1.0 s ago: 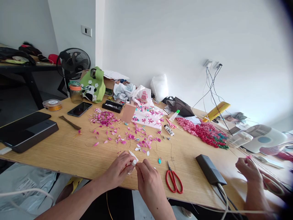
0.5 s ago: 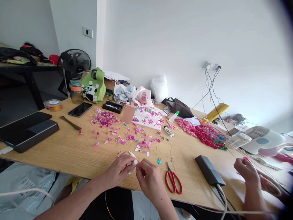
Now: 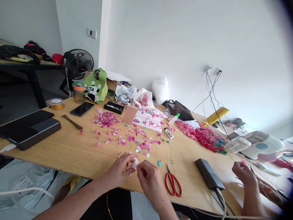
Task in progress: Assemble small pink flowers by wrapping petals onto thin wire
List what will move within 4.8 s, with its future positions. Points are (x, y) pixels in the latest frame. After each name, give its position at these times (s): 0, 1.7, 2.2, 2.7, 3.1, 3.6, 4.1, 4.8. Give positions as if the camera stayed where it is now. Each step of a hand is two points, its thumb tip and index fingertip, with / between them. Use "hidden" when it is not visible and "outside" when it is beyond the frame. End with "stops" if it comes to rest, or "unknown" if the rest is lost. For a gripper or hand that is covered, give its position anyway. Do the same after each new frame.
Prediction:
thin gold wire with loop: (137, 165) hidden hidden (125, 168) (120, 161) (118, 161) stops
pink petal: hidden hidden hidden (121, 150) (119, 158) (117, 158) stops
left hand: (136, 169)/(138, 157) (121, 139)/(122, 139) (126, 142)/(127, 145) (122, 148)/(121, 150) (119, 157)/(118, 157) stops

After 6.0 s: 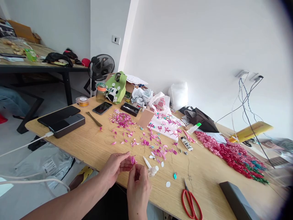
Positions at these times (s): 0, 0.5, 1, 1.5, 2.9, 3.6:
thin gold wire with loop: (133, 163) (134, 163) (134, 163) (132, 164) (125, 165) (124, 167)
pink petal: (133, 160) (134, 160) (133, 161) (132, 161) (117, 156) hidden
left hand: (131, 152)/(134, 160) (132, 153)/(134, 160) (134, 156)/(134, 161) (134, 157)/(133, 161) (121, 151)/(117, 156) (117, 154)/(117, 159)
right hand: (135, 167)/(133, 169) (136, 168)/(134, 170) (136, 168)/(134, 170) (133, 166)/(132, 169) (127, 167)/(125, 173) (124, 169)/(123, 177)

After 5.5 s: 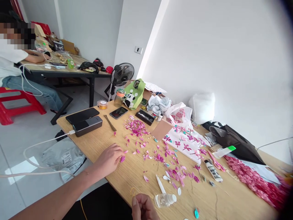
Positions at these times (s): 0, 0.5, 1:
left hand: (121, 155)/(126, 161) (122, 152)/(127, 154) (129, 159)/(130, 163)

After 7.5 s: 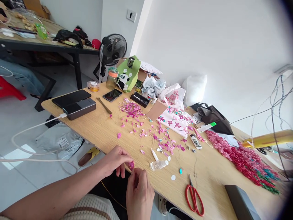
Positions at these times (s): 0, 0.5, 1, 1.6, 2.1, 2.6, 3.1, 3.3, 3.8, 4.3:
pink petal: (132, 165) (133, 165) (132, 165) (132, 164) (133, 164) (133, 165) (132, 164) (131, 162) (114, 134) hidden
left hand: (134, 160)/(133, 167) (137, 160)/(134, 168) (137, 156)/(136, 160) (136, 154)/(136, 157) (137, 152)/(136, 157) (137, 151)/(136, 157) (138, 156)/(135, 159) (136, 155)/(133, 159) (116, 131)/(116, 133) (118, 130)/(123, 128)

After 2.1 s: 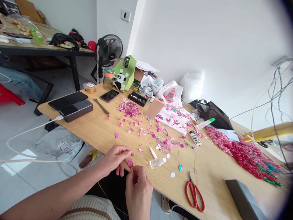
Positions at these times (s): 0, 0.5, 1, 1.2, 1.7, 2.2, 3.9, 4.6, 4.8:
thin gold wire with loop: (130, 165) (130, 165) (130, 165) (129, 164) (128, 166) (128, 166) (136, 170) stops
pink petal: (130, 163) (130, 163) (129, 162) (129, 160) (112, 134) hidden (113, 133) stops
left hand: (134, 151)/(134, 156) (134, 150)/(134, 156) (135, 154)/(133, 158) (133, 154)/(131, 158) (114, 131)/(114, 133) (115, 130)/(120, 128) (154, 131)/(155, 133) (156, 132)/(157, 129) (158, 132)/(157, 131)
right hand: (134, 170)/(131, 173) (134, 170)/(131, 174) (133, 168)/(130, 174) (131, 167)/(129, 173) (130, 168)/(128, 173) (131, 168)/(128, 175) (142, 178)/(134, 180) (141, 176)/(133, 182) (141, 176)/(134, 182)

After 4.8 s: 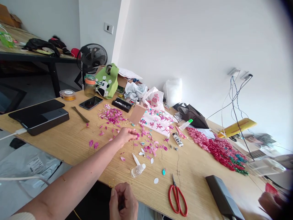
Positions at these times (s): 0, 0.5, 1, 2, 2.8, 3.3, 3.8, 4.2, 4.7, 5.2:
thin gold wire with loop: (112, 184) (110, 185) (110, 186) (109, 186) (109, 186) (123, 175) (114, 177) (105, 180) (110, 176) (114, 172)
pink petal: hidden hidden hidden (138, 139) (138, 143) (123, 161) (117, 170) (110, 175) (111, 170) (112, 169)
left hand: (139, 137)/(138, 136) (139, 136)/(137, 135) (138, 136)/(136, 136) (140, 139)/(136, 138) (141, 142)/(138, 140) (124, 160)/(123, 161) (117, 170)/(116, 170) (114, 171)/(112, 175) (114, 167)/(113, 171) (113, 166)/(114, 172)
right hand: (118, 189)/(111, 197) (117, 189)/(110, 197) (116, 190)/(109, 198) (116, 190)/(105, 195) (116, 192)/(108, 192) (126, 183)/(121, 189) (113, 184)/(111, 189) (107, 185)/(104, 192) (114, 181)/(111, 187) (116, 176)/(114, 180)

